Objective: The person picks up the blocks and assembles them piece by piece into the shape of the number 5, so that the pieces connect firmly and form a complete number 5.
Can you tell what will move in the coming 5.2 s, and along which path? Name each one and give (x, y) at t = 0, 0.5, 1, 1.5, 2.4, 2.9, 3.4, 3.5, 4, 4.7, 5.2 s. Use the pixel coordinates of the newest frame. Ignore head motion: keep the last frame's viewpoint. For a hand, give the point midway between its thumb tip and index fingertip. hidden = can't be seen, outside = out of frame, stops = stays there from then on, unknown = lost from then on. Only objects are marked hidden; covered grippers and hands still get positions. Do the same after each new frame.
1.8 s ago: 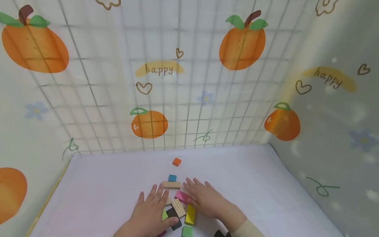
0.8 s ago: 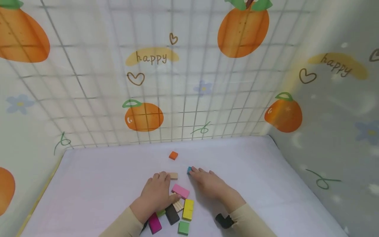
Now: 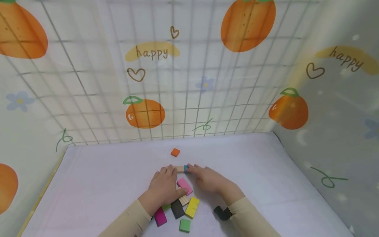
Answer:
pink block: (185, 186) (185, 186) (185, 186) (182, 182) (182, 182) (184, 181) (177, 180) (173, 180) (167, 180) (161, 175) (162, 172)
long plain wooden block: hidden hidden hidden (162, 193) (155, 194) (155, 194) (150, 190) hidden hidden hidden hidden
left hand: (194, 176) (195, 176) (191, 182) (178, 204) (175, 205) (173, 202) (170, 202) (176, 196) (185, 191) (181, 188) (181, 184)
right hand: (202, 170) (203, 170) (203, 169) (198, 189) (196, 192) (197, 190) (190, 191) (186, 191) (185, 185) (198, 173) (198, 173)

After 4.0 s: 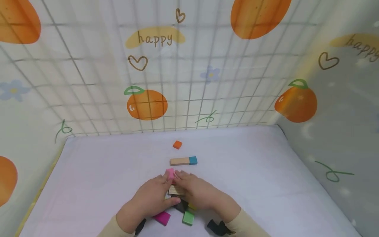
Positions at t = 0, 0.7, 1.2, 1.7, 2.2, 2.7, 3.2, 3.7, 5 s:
pink block: (171, 174) (164, 169) (165, 166) (166, 166) stops
left hand: (189, 186) (184, 182) (185, 178) (185, 178) (185, 181) (185, 181) (184, 182) (184, 181) (189, 200)
right hand: (188, 179) (201, 167) (202, 167) unknown

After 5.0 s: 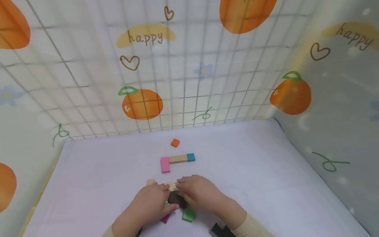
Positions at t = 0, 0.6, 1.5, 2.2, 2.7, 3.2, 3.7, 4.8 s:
striped wood-grain block: (172, 186) (169, 183) (168, 184) (167, 180) stops
left hand: (187, 196) (189, 196) (186, 192) (185, 188) (186, 188) (185, 188) (185, 188) (174, 208)

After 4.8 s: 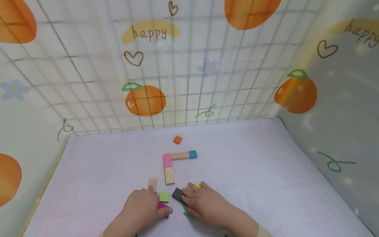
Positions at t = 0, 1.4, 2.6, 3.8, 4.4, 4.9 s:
long plain wooden block: (152, 186) (191, 187) (183, 181) hidden (183, 179) hidden
magenta block: (163, 209) (186, 227) (181, 225) stops
left hand: (176, 204) (207, 212) (199, 201) (187, 177) (186, 180) (185, 180)

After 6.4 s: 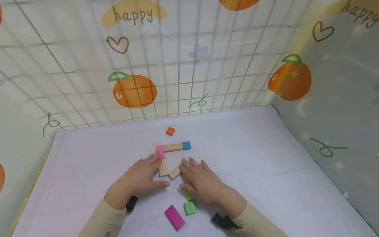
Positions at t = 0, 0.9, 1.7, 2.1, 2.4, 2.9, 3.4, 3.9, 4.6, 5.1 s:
left hand: (179, 168) (178, 167) (179, 162) (174, 159) (175, 160) unknown

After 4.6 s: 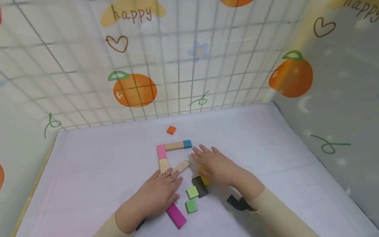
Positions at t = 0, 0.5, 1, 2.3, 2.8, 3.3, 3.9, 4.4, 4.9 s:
small orange block: (171, 130) (171, 131) (174, 129) (206, 143) (199, 154) (196, 159) (194, 159) stops
right hand: (205, 161) (186, 132) (189, 130) (219, 147) (212, 160) (206, 158) (209, 163) (208, 166) (205, 165)

